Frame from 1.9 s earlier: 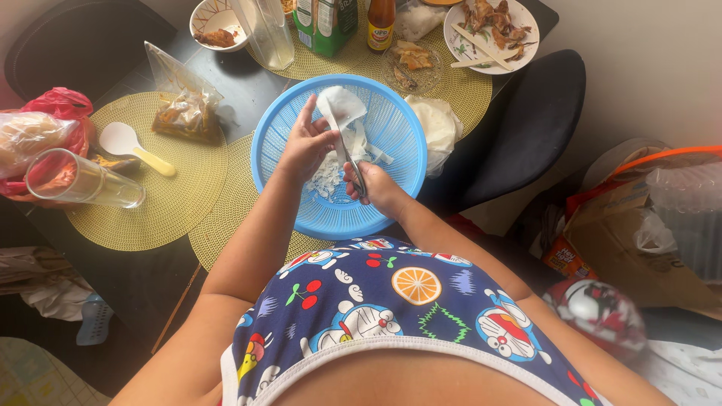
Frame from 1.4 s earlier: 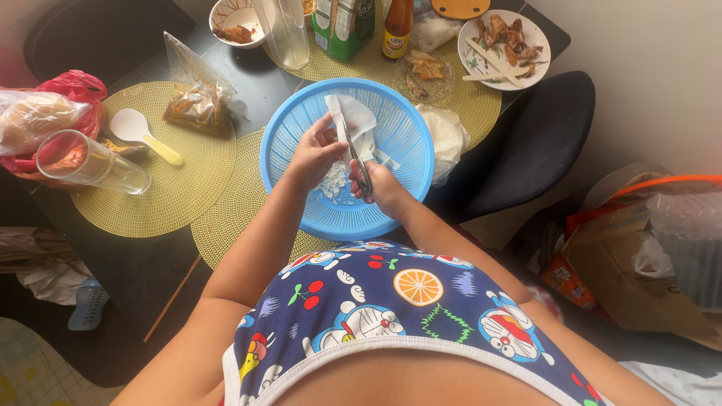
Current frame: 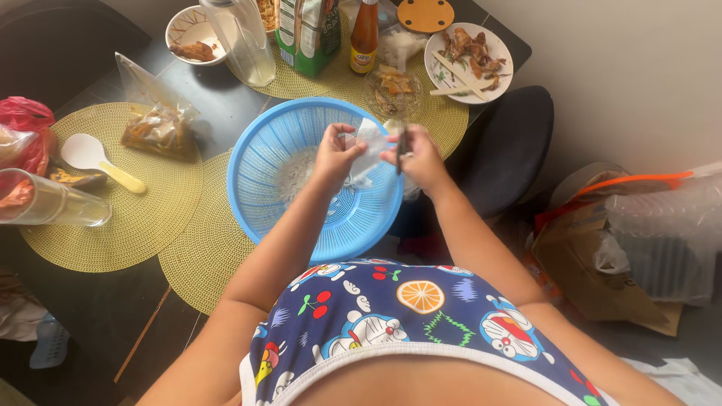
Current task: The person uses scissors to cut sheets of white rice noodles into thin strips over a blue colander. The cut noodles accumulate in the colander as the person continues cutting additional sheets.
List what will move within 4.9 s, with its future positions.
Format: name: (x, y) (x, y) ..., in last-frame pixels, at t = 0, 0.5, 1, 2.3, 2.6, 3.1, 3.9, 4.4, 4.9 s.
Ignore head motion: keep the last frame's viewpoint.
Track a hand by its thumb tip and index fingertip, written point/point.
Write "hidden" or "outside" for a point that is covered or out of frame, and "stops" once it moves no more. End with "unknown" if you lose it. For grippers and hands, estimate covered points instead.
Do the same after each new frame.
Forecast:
metal scissors: (400, 141) (397, 83) (395, 120) (374, 145) (375, 144) (376, 148) (379, 151) (378, 148) (404, 141)
white rice noodle sheet: (369, 147) (377, 114) (351, 63) (348, 72) (357, 80) (362, 94) (368, 103) (359, 129) (345, 139)
left hand: (365, 147)/(353, 131) (360, 130)/(352, 109) (342, 85)/(333, 51) (344, 97)/(324, 54) (350, 107)/(332, 60) (361, 126)/(339, 72) (369, 155)/(358, 98) (359, 163)/(352, 112) (339, 159)/(333, 135)
right hand: (386, 156)/(398, 137) (383, 112)/(392, 99) (402, 132)/(385, 143) (382, 157)/(375, 173) (381, 159)/(374, 173) (377, 161)/(374, 175) (379, 157)/(372, 175) (382, 157)/(374, 173) (406, 153)/(395, 169)

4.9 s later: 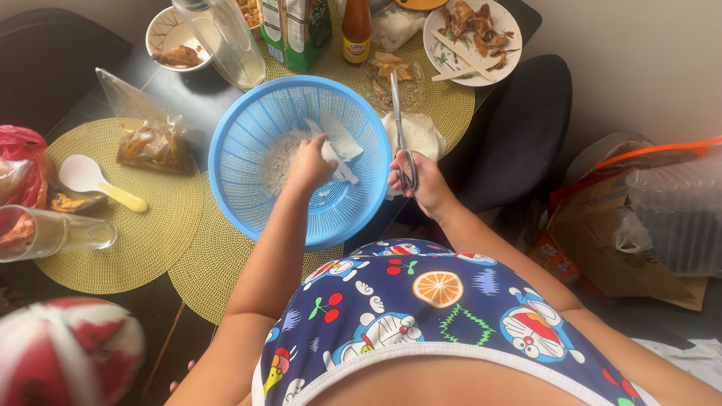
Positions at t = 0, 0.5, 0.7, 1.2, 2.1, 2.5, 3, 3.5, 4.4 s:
metal scissors: (400, 138) (411, 158) (424, 152) (441, 153) (448, 146) (444, 144) (438, 146) (435, 143) (433, 135)
white rice noodle sheet: (337, 140) (343, 150) (367, 101) (410, 59) (441, 55) (438, 63) (433, 67) (431, 77) (430, 83)
left hand: (334, 163)/(325, 136) (347, 134)/(340, 130) (355, 104)/(345, 88) (395, 72)/(400, 44) (430, 103)/(436, 16) (427, 119)/(430, 23) (426, 87)/(434, 39) (430, 105)/(432, 27) (428, 107)/(427, 102)
right hand: (404, 152)/(394, 168) (407, 173)/(404, 178) (419, 165)/(415, 175) (448, 174)/(434, 174) (450, 166)/(439, 175) (448, 164)/(436, 168) (439, 169)/(435, 178) (436, 164)/(428, 170) (434, 156)/(422, 162)

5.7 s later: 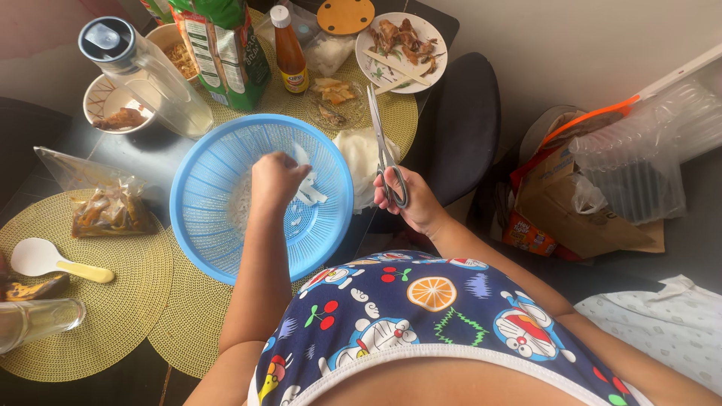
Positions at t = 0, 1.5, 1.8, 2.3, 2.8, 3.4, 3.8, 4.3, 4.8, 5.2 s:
metal scissors: (384, 152) (366, 185) (354, 187) (346, 191) (350, 193) (336, 191) (328, 198) (355, 151) (368, 185) (352, 195)
white rice noodle sheet: (302, 171) (318, 125) (308, 136) (307, 150) (313, 160) hidden hidden hidden hidden hidden
narrow rice noodle strip: hidden hidden hidden hidden hidden (266, 186) (258, 192) (298, 168) (305, 160) (302, 178)
left hand: (301, 165)/(292, 163) (330, 144)/(300, 91) (322, 157)/(293, 104) (322, 173)/(285, 117) (327, 184)/(295, 129) (276, 195)/(269, 173) (255, 196)/(265, 192) (309, 190)/(303, 157) (304, 168)/(305, 159) (297, 179)/(290, 172)
right hand: (392, 169)/(379, 186) (373, 202)/(369, 211) (364, 206)/(360, 214) (354, 210)/(352, 219) (356, 208)/(356, 218) (353, 200)/(347, 220) (327, 217)/(346, 214) (362, 179)/(379, 172) (398, 196)/(384, 219) (369, 212)/(370, 217)

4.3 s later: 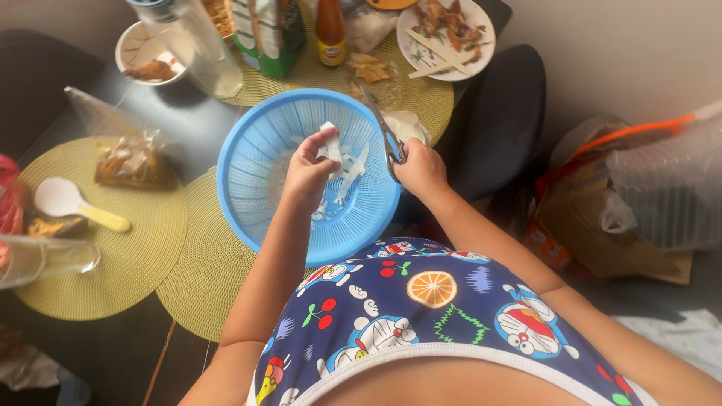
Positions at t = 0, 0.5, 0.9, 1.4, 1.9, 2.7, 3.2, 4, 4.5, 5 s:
metal scissors: (386, 132) (399, 165) (381, 174) (380, 176) (377, 173) (392, 176) (387, 176) (378, 175) (387, 174) (378, 175)
narrow rice noodle strip: (329, 142) (338, 133) (334, 151) (319, 145) (325, 142) (330, 147) (331, 147) (336, 138) (328, 154) (319, 154)
left hand: (337, 165)/(334, 132) (336, 142)/(338, 133) (329, 152)/(323, 144) (326, 152)/(304, 138) (327, 147)/(320, 138) (333, 152)/(318, 141) (327, 148)/(310, 148) (331, 146)/(333, 140) (321, 157)/(320, 156) (312, 156)/(312, 155)
right hand: (390, 161)/(407, 156) (430, 178)/(410, 201) (398, 192)/(396, 198) (397, 194)/(395, 197) (392, 192)/(385, 197) (402, 192)/(398, 192) (400, 194)/(399, 193) (385, 193)/(382, 198) (400, 189)/(393, 189) (396, 191)/(390, 193)

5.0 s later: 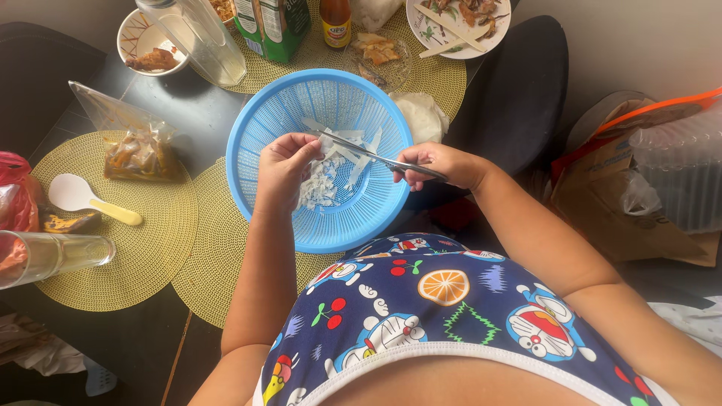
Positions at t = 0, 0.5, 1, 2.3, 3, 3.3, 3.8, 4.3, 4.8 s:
metal scissors: (386, 161) (381, 164) (369, 170) (389, 165) (403, 165) (400, 158) (383, 167) (392, 167) (383, 186)
narrow rice noodle strip: (325, 140) (322, 142) (314, 147) (338, 130) (334, 137) (328, 132) (333, 132) (326, 143) (320, 167)
left hand: (317, 142)/(317, 142) (313, 145)/(313, 144) (306, 149)/(306, 150) (331, 137)/(334, 135) (327, 140)/(320, 140) (321, 140)/(319, 132) (329, 139)/(327, 136) (315, 151)/(312, 146) (307, 171)/(303, 164)
right hand: (405, 177)/(399, 179) (397, 181)/(389, 182) (387, 187)/(384, 184) (401, 183)/(395, 186) (418, 181)/(413, 180) (411, 173)/(406, 177) (390, 184)/(388, 187) (408, 185)/(408, 186) (408, 203)/(409, 205)

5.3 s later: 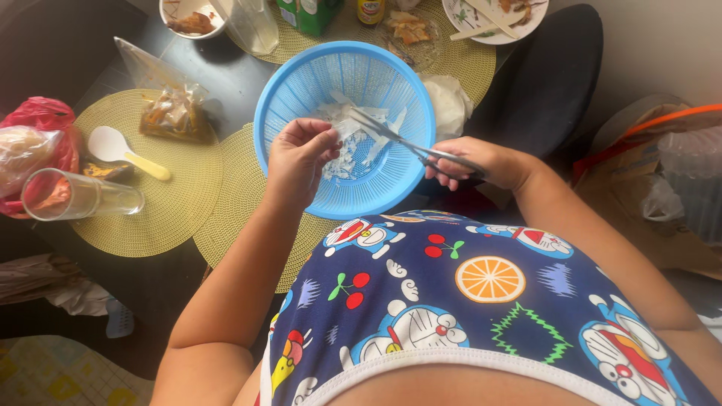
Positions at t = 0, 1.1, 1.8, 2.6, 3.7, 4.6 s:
metal scissors: (413, 147) (398, 100) (410, 83) (395, 101) (394, 110) (395, 112)
narrow rice noodle strip: (344, 127) (330, 56) (317, 54) (330, 54) (333, 62) (331, 72)
left hand: (329, 132)/(323, 128) (322, 66)/(316, 64) (305, 61)/(301, 61) (317, 69)/(316, 64) (323, 69)/(304, 67) (321, 74)/(297, 78)
right hand: (434, 164)/(429, 175) (410, 123)/(412, 126) (429, 114)/(421, 112) (405, 125)/(405, 128) (409, 135)/(405, 137) (416, 134)/(409, 141)

